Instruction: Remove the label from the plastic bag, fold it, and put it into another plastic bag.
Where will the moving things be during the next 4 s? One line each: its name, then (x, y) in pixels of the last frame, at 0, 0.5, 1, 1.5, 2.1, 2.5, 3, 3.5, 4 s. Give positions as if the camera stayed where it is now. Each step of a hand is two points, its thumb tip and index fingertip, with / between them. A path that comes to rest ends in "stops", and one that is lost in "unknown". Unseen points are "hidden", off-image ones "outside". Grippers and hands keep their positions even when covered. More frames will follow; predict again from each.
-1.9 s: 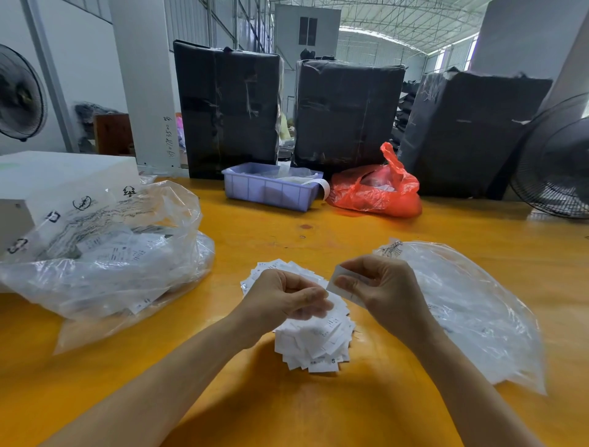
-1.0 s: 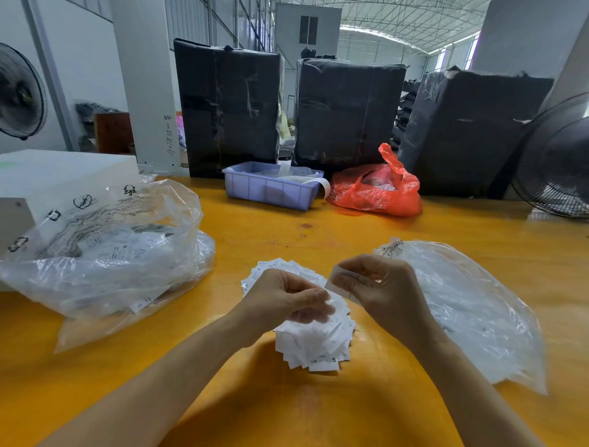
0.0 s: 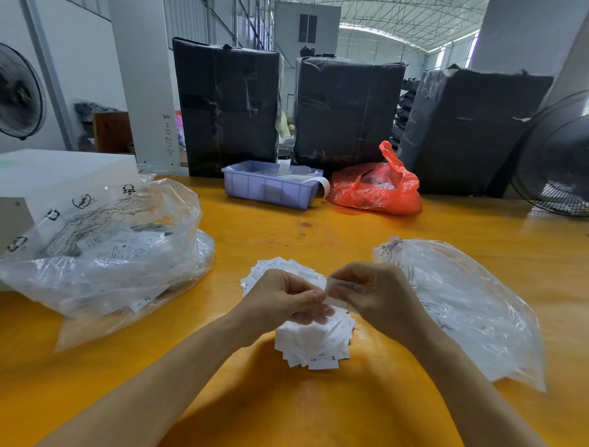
white XXL size label: (341, 292) (334, 288) (339, 278) (350, 262) (349, 263) stops
left hand: (324, 293)/(330, 299) (320, 285)/(324, 288) (325, 287)/(328, 290) (324, 296)/(326, 290) (329, 294)/(321, 276) (329, 295)/(322, 275) (329, 292)/(332, 283) (328, 293)/(333, 286) (328, 294)/(335, 287)
right hand: (328, 286)/(325, 279) (332, 283)/(334, 260) (329, 283)/(331, 259) (341, 268)/(345, 260) (339, 268)/(343, 259) (338, 268)/(345, 263) stops

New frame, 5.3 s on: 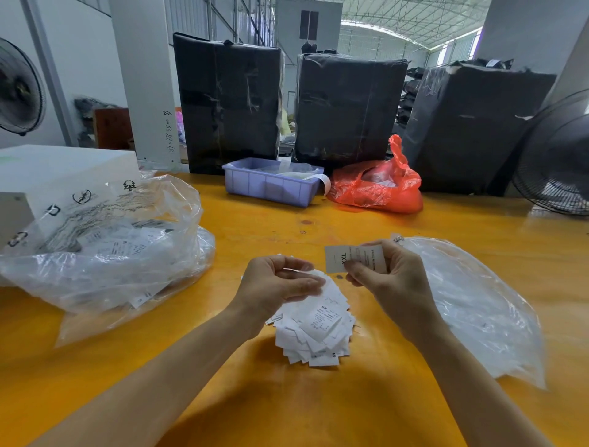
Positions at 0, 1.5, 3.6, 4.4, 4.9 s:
white XXL size label: (353, 258) (335, 284) hidden (133, 240) (133, 240)
small clear plastic sleeve: (318, 280) (321, 294) hidden hidden hidden
small clear plastic sleeve: hidden hidden hidden (363, 247) (317, 276)
left hand: (321, 282)/(313, 268) (323, 282)/(324, 282) (107, 228)/(93, 225) (336, 257)/(331, 272) (317, 270)/(310, 277)
right hand: (344, 262)/(351, 256) (331, 283)/(328, 284) (428, 308)/(433, 302) (367, 255)/(362, 257) (321, 280)/(312, 288)

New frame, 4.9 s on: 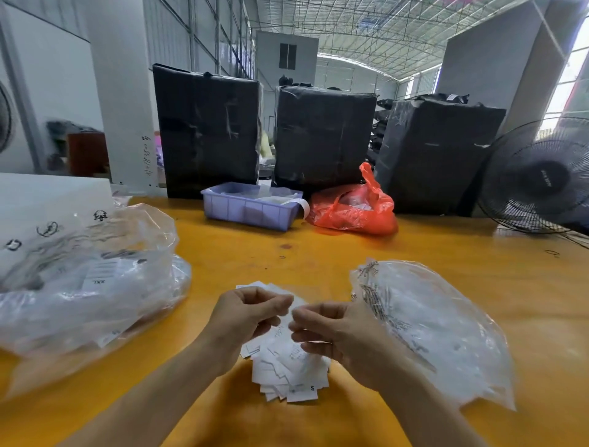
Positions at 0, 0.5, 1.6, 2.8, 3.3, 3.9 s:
white printed label: hidden hidden hidden (317, 297) (312, 300) (299, 319)
small clear plastic sleeve: (294, 306) (299, 308) (275, 301) (297, 318) stops
left hand: (293, 300)/(287, 307) (300, 327)/(296, 312) (276, 302)/(269, 302) (299, 320)/(299, 319) (300, 317)/(300, 318) (299, 291)/(306, 316)
right hand: (296, 310)/(289, 319) (303, 309)/(303, 318) (308, 346)/(274, 324) (308, 306)/(317, 293) (303, 312)/(312, 300) (309, 299)/(311, 303)

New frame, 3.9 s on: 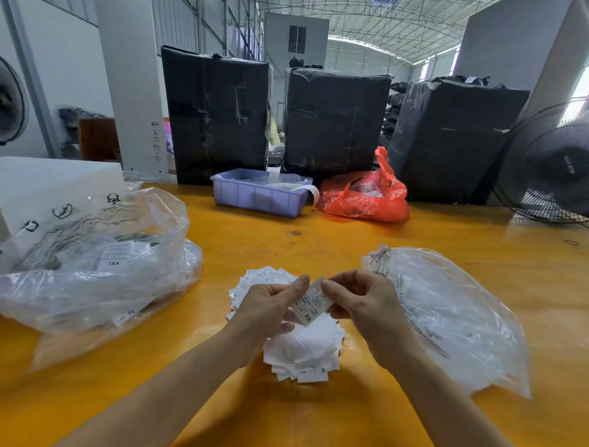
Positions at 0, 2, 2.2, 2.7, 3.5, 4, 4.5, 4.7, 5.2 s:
white printed label: hidden hidden hidden hidden hidden hidden hidden (309, 327) (330, 298)
small clear plastic sleeve: hidden hidden hidden (367, 257) (313, 296) (308, 289) (279, 273) stops
left hand: (311, 275)/(318, 300) (80, 253)/(78, 253) (121, 233)/(114, 217) (317, 273)/(316, 285) (327, 316)/(321, 298) (301, 282)/(299, 285) (282, 281)/(279, 280) (276, 273)/(274, 281) (277, 278)/(273, 278)
right hand: (321, 283)/(323, 288) (406, 315)/(417, 304) (425, 298)/(426, 309) (359, 269)/(357, 279) (317, 302)/(316, 310) (316, 298)/(316, 301) (298, 338)/(310, 322) (302, 340)/(305, 307) (320, 306)/(318, 307)

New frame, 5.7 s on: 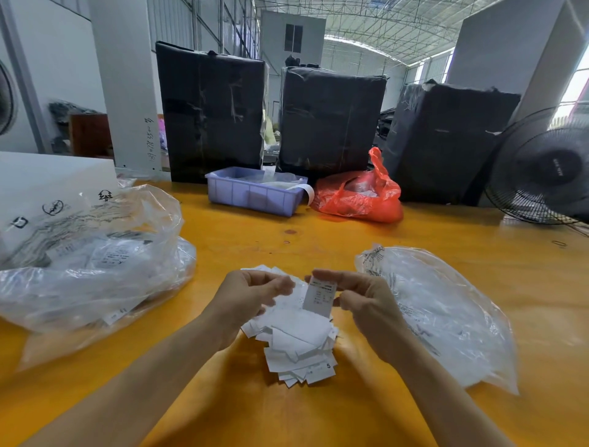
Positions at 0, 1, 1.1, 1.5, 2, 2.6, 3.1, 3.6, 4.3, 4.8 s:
white printed label: (319, 297) (328, 285) (327, 288) (320, 297) (300, 305) (309, 291) (199, 219) (159, 232) (101, 252) (101, 252)
small clear plastic sleeve: (294, 285) (306, 302) (307, 303) (308, 306) (300, 306) (309, 291) (203, 217) hidden hidden hidden
left hand: (291, 277)/(293, 284) (305, 299)/(306, 301) (305, 300)/(306, 303) (310, 301)/(310, 307) (301, 278)/(308, 295) (305, 297)/(302, 303) (191, 217)/(190, 219) (71, 246)/(56, 245) (256, 283)/(264, 269) (315, 282)/(318, 296)
right hand: (336, 296)/(310, 276) (319, 284)/(320, 273) (317, 287)/(318, 273) (310, 300)/(306, 288) (306, 290)/(309, 282) (319, 289)/(323, 278) (426, 291)/(416, 285) (398, 306)/(401, 308) (412, 286)/(412, 288) (324, 278)/(321, 281)

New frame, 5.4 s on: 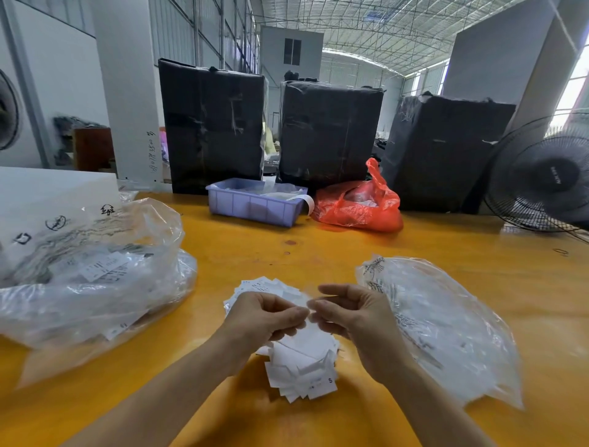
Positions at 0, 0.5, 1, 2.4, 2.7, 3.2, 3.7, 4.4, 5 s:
white printed label: hidden hidden hidden (299, 337) (316, 310) (338, 284) (324, 292) (317, 302) (324, 294)
small clear plastic sleeve: (310, 312) (301, 301) (270, 279) (275, 292) (275, 291) (305, 313) (311, 319) (308, 315) (309, 315)
left hand: (311, 313)/(306, 318) (294, 291)/(293, 295) (267, 276)/(267, 281) (274, 289)/(275, 296) (272, 288)/(275, 294) (304, 308)/(303, 314) (311, 320)/(309, 324) (309, 309)/(307, 315) (308, 312)/(308, 314)
right hand: (312, 305)/(315, 288) (309, 312)/(310, 298) (295, 332)/(307, 336) (304, 330)/(307, 336) (324, 309)/(320, 321) (331, 298)/(334, 287) (322, 294)/(323, 290) (316, 307)/(314, 300) (321, 297)/(322, 294)

